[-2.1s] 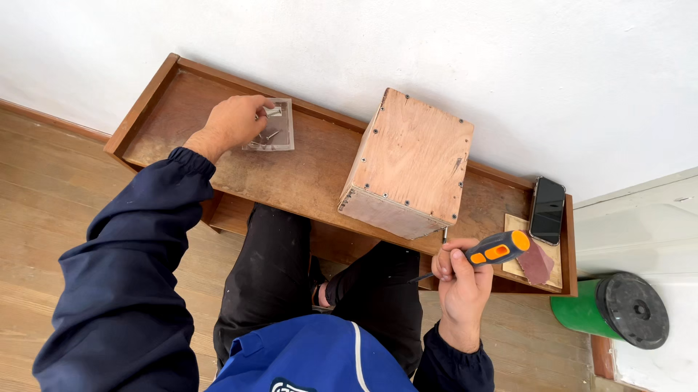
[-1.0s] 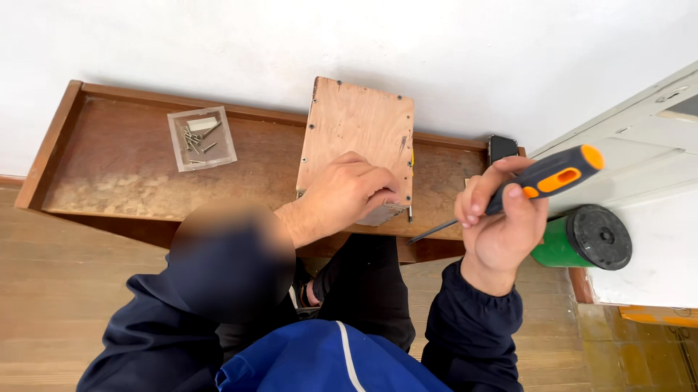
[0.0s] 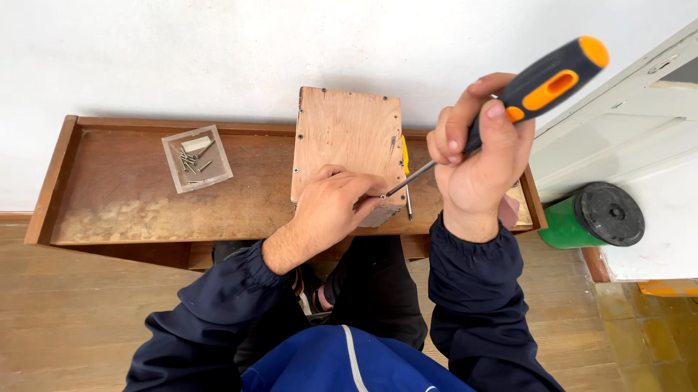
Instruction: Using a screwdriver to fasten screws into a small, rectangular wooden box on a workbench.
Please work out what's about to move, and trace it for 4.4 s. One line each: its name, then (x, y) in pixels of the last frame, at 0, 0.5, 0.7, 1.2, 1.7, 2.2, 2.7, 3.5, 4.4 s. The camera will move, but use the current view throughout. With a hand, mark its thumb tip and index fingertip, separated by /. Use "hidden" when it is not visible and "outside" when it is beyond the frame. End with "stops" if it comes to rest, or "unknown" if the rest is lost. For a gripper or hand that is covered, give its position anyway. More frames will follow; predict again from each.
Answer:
black and orange screwdriver: (521, 100) (506, 85) (499, 78) (483, 76) (488, 90) (447, 61) (447, 82) (459, 93) (447, 103)
right hand: (494, 102)/(479, 88) (473, 90)/(457, 89) (470, 83)/(454, 86) (476, 90)/(449, 81) (481, 86)/(491, 50) outside (403, 65)/(443, 19) (478, 56)/(471, 8) (475, 87)/(456, 19)

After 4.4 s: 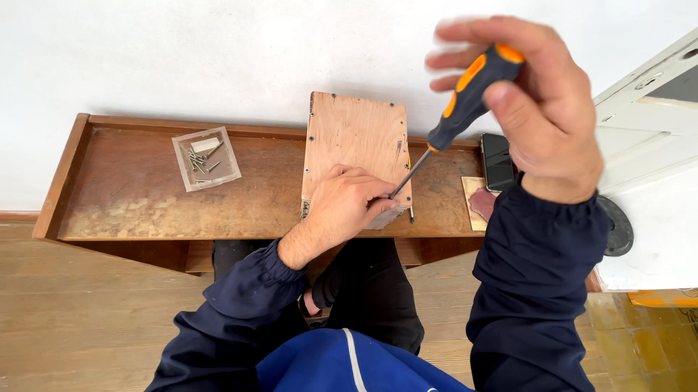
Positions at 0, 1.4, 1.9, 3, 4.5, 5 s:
black and orange screwdriver: (467, 103) (454, 101) (467, 99) (439, 120) (439, 100) (443, 110)
right hand: (493, 89)/(476, 29) (464, 80)/(447, 50) (478, 83)/(453, 51) (425, 77)/(438, 104) (449, 26)/(447, 37) (480, 44)/(453, 59)

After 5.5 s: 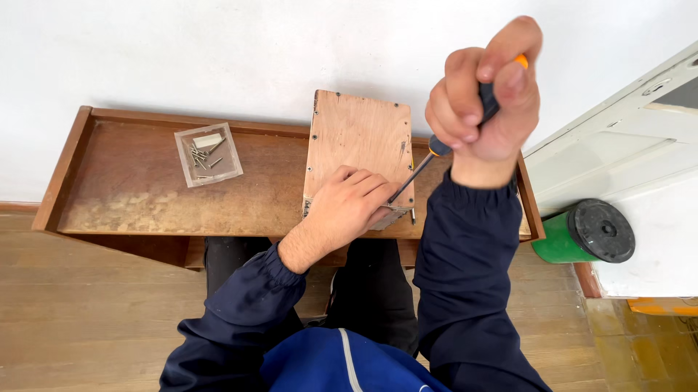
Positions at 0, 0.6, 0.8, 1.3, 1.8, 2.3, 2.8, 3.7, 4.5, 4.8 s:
black and orange screwdriver: (469, 118) (460, 126) (473, 131) (456, 143) (530, 216) (421, 228) (401, 241) (382, 244) (434, 197) (500, 156)
plywood box: (359, 157) (359, 157) (359, 157) (359, 157) (359, 157) (356, 156) (337, 161) (316, 164) stops
left hand: (387, 207)/(395, 190) (390, 207)/(393, 190) (388, 208)/(397, 189) (388, 206)/(391, 192) (227, 140)/(230, 133) (192, 158)/(193, 155) (202, 158)/(197, 153) (336, 203)/(338, 200) (346, 214)/(345, 209) (339, 210)/(339, 203)
right hand: (518, 71)/(492, 76) (494, 84)/(473, 87) (519, 70)/(506, 78) (458, 112)/(456, 113) (544, 212)/(524, 190) (393, 225)/(408, 188) (375, 241)/(377, 216) (362, 243)/(351, 226) (434, 179)/(417, 160) (604, 114)/(550, 110)

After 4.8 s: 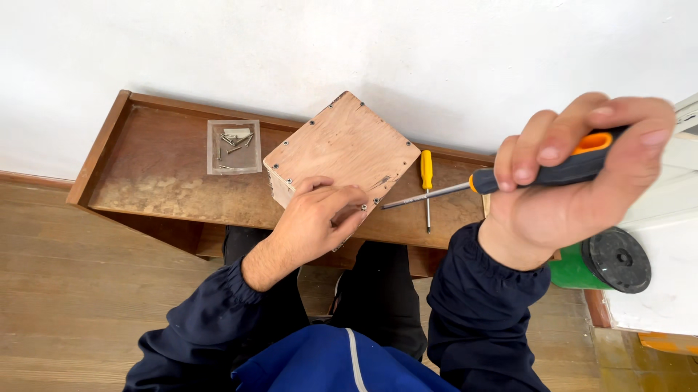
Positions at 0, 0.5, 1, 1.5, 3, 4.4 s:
black and orange screwdriver: (540, 169) (486, 133) (460, 114) (434, 108) (475, 123) (455, 129)
right hand: (656, 135)/(595, 128) (557, 69)/(513, 84) (515, 37)/(490, 50) (403, 70)/(439, 44) (507, 105)/(506, 33) (459, 134)/(463, 67)

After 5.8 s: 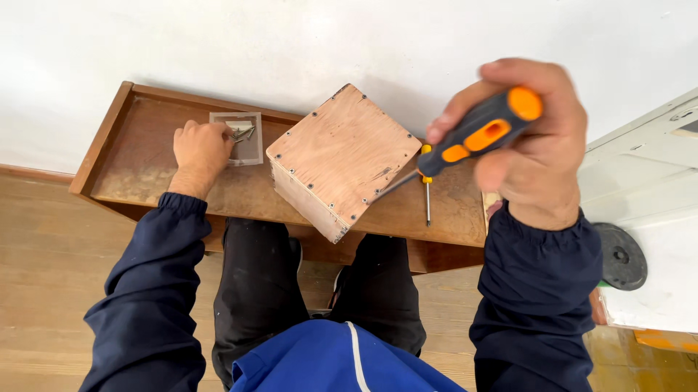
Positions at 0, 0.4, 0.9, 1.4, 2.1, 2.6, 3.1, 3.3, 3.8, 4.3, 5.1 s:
black and orange screwdriver: (471, 137) (482, 138) (442, 175) (457, 216) (455, 220) (454, 226) (455, 229) (467, 221) (576, 169) (571, 130) (515, 100)
plywood box: (342, 161) (342, 161) (347, 161) (384, 160) stops
small metal screw: hidden hidden (275, 183) (316, 130) (376, 175) (407, 192) (415, 194) (417, 194) stops
left hand: (226, 139)/(230, 136) (231, 140)/(234, 129) (274, 190)/(275, 179) (310, 137)/(316, 128) (366, 175)/(370, 169) (400, 190)/(409, 186) (421, 196)/(421, 195) (419, 205)/(418, 199) (422, 198)/(428, 187) (417, 203)/(423, 185) (413, 201)/(421, 186)
right hand: (488, 184)/(488, 76) (455, 135)/(463, 110) (419, 167)/(422, 152) (427, 210)/(445, 191) (433, 211)/(444, 199) (436, 216)/(442, 205) (436, 220)/(442, 209) (450, 213)/(452, 199) (604, 139)/(586, 132) (620, 87)/(588, 81) (535, 23)/(556, 61)

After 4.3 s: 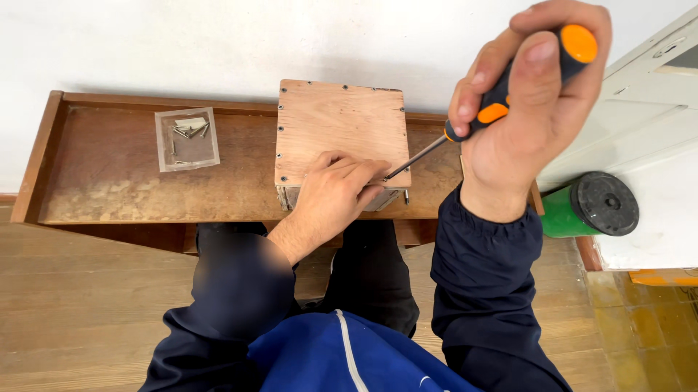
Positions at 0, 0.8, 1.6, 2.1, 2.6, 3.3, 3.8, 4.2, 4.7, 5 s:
black and orange screwdriver: (504, 100) (452, 66) (469, 77) (473, 70) (463, 67) (455, 71) (458, 67) (453, 85) (460, 87) (448, 97)
left hand: (380, 187)/(383, 167) (376, 185)/(381, 168) (366, 188)/(381, 160) (323, 168)/(329, 156) (319, 169)/(329, 156) (319, 169)/(329, 158) (320, 170)/(330, 158) (322, 169)/(330, 158) (301, 165)/(312, 151) (173, 119)/(179, 116)
right hand: (547, 42)/(521, 35) outside/(493, 11) (476, 8)/(490, 28) outside/(519, 20) (486, 24)/(465, 20) (456, 83)/(445, 0) (462, 60)/outside (459, 67)/(436, 33) (451, 70)/(477, 24) (459, 125)/(466, 42)

